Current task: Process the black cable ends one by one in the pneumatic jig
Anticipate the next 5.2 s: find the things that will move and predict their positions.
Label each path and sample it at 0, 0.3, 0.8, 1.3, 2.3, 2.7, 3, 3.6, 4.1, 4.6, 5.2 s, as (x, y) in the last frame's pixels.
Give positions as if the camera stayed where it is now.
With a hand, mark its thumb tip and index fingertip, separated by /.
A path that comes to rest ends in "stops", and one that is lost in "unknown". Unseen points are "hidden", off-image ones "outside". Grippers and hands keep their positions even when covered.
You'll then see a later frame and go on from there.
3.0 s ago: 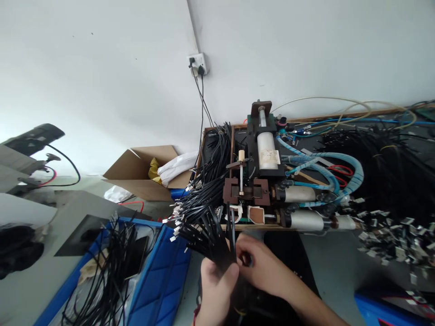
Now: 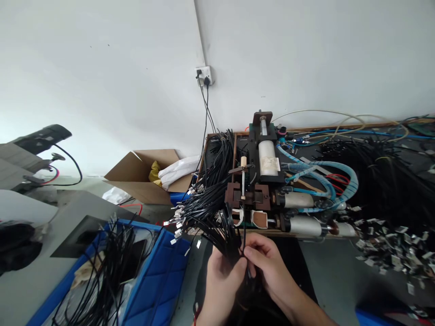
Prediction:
bundle of black cables: (232, 253) (229, 249) (229, 248) (228, 252) (226, 265) (226, 251) (226, 245) (224, 247) (226, 252) stops
left hand: (245, 256)/(240, 248) (241, 253)/(236, 251) (241, 250)/(238, 248) (239, 251)/(239, 252) (241, 266)/(239, 267) (238, 252)/(230, 253) (237, 246)/(230, 248) (234, 252)/(233, 253) (236, 255)/(235, 258) (237, 253)/(237, 257) (240, 254)/(238, 257)
right hand: (242, 247)/(241, 252) (243, 239)/(241, 250) (241, 236)/(238, 244) (241, 240)/(239, 247) (243, 273)/(249, 272) (244, 264)/(235, 265) (238, 253)/(238, 259) (246, 243)/(242, 252) (245, 246)/(243, 253) (245, 245)/(243, 252) (249, 245)/(246, 253)

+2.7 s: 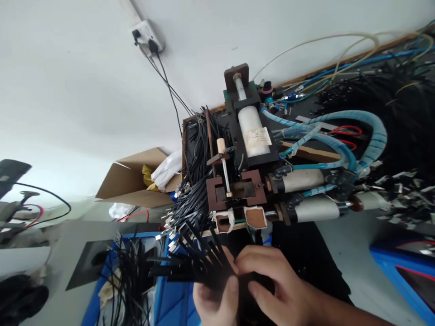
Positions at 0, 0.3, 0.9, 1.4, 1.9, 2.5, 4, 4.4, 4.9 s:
bundle of black cables: (219, 273) (218, 264) (217, 266) (222, 270) (221, 271) (224, 269) (219, 265) stops
left hand: (233, 274)/(227, 269) (232, 263)/(227, 260) (227, 277)/(229, 271) (232, 279)/(234, 276) (231, 279)/(234, 278) (235, 278)/(236, 276) (229, 274)/(232, 272) (230, 276)/(232, 271) (231, 272)/(232, 267)
right hand: (245, 283)/(233, 290) (234, 272)/(236, 281) (245, 252)/(243, 260) (245, 255)/(244, 262) (243, 255)/(243, 262) (248, 254)/(247, 261) (239, 249)/(240, 256) (242, 249)/(243, 259) (241, 248)/(242, 256)

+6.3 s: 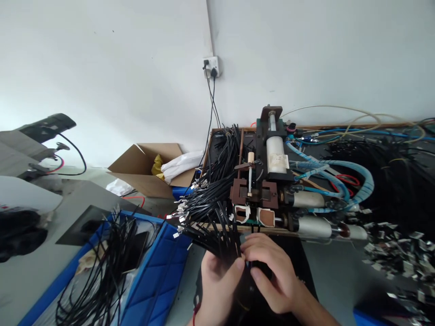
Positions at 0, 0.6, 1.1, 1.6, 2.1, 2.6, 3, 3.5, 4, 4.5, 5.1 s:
bundle of black cables: (228, 254) (221, 248) (224, 247) (230, 238) (230, 237) (228, 242) (233, 248) (232, 247) (228, 253) (228, 248) (225, 247)
left hand: (239, 258)/(229, 249) (233, 248)/(225, 242) (236, 243)/(230, 250) (242, 237)/(237, 244) (242, 236)/(239, 242) (238, 240)/(233, 241) (247, 248)/(237, 240) (249, 247)/(239, 239) (241, 254)/(236, 251) (232, 248)/(237, 245) (233, 244)/(230, 245)
right hand: (252, 272)/(242, 264) (233, 264)/(237, 268) (247, 251)/(242, 254) (251, 240)/(246, 249) (250, 240)/(246, 246) (256, 258)/(253, 255) (245, 255)/(247, 261) (247, 240)/(243, 247) (246, 241)/(241, 248) (244, 237)/(238, 245) (261, 243)/(249, 250)

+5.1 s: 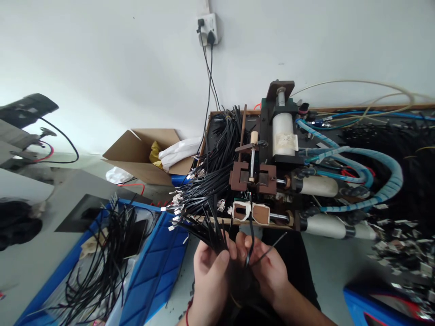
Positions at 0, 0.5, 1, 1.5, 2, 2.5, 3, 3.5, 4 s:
bundle of black cables: (221, 248) (220, 253) (224, 250) (228, 242) (227, 243) (230, 244) (228, 241) (223, 247) (228, 259)
left hand: (229, 248)/(226, 246) (228, 256)/(226, 251) (236, 249)/(225, 240) (240, 240)/(230, 237) (246, 239)/(234, 237) (249, 241)/(237, 241) (245, 238)/(233, 239) (237, 243)/(224, 240) (246, 257)/(229, 252)
right hand: (262, 243)/(248, 250) (265, 247)/(261, 293) (230, 262)/(239, 267) (249, 240)/(243, 249) (248, 227)/(243, 237) (249, 228)/(244, 238) (245, 225)/(240, 235) (264, 255)/(258, 283) (242, 269)/(240, 266)

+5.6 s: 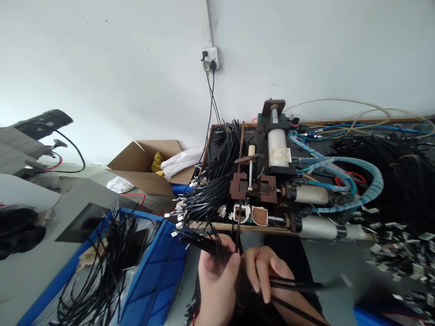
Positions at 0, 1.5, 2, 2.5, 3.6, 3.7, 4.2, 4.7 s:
bundle of black cables: (225, 254) (226, 245) (229, 256) (231, 256) (233, 247) (233, 247) (230, 249) (234, 255)
left hand: (236, 249)/(228, 250) (228, 239)/(229, 240) (237, 251)/(228, 243) (242, 253)/(227, 243) (242, 239)/(230, 240) (241, 239)/(228, 239) (237, 242)/(230, 241) (245, 248)/(233, 246)
right hand: (265, 258)/(262, 296) (247, 234)/(240, 245) (251, 269)/(249, 289) (240, 258)/(245, 264) (249, 231)/(243, 242) (248, 230)/(245, 245) (261, 240)/(261, 285) (264, 233)/(251, 264)

